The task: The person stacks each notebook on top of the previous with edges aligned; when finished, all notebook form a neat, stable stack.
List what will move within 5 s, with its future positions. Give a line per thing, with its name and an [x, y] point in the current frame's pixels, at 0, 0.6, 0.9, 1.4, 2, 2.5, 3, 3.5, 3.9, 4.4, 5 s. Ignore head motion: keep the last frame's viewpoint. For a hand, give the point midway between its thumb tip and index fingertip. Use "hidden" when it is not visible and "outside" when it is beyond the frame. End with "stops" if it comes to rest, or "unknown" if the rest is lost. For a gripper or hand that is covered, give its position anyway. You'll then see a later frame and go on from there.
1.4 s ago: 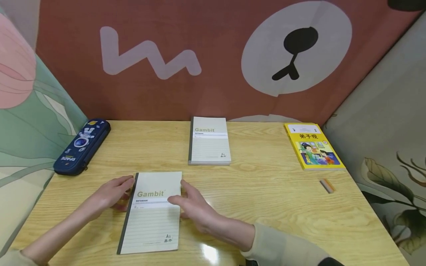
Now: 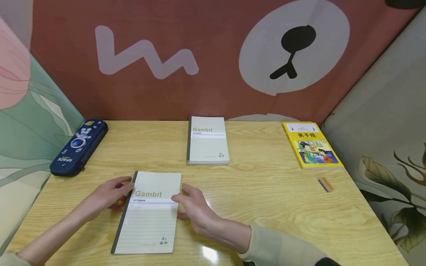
white Gambit notebook: [150, 211] [151, 213] [153, 209] [165, 190] [187, 157] [206, 133] [210, 131] [210, 132] [209, 133] stops
left hand: [133, 182] [135, 192] [136, 189] [145, 170] [169, 139] [186, 122] [189, 125] [190, 130] [192, 135] [192, 138] [191, 139]
right hand: [179, 192] [175, 194] [178, 189] [192, 172] [212, 143] [230, 125] [232, 125] [231, 128] [230, 132] [230, 134] [230, 135]

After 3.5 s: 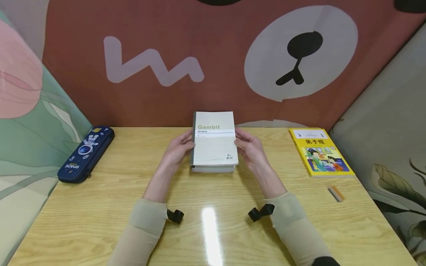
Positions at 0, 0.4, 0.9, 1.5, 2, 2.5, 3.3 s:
left hand: [195, 136] [197, 141] [197, 144] stops
right hand: [237, 134] [235, 138] [236, 140] [235, 141] stops

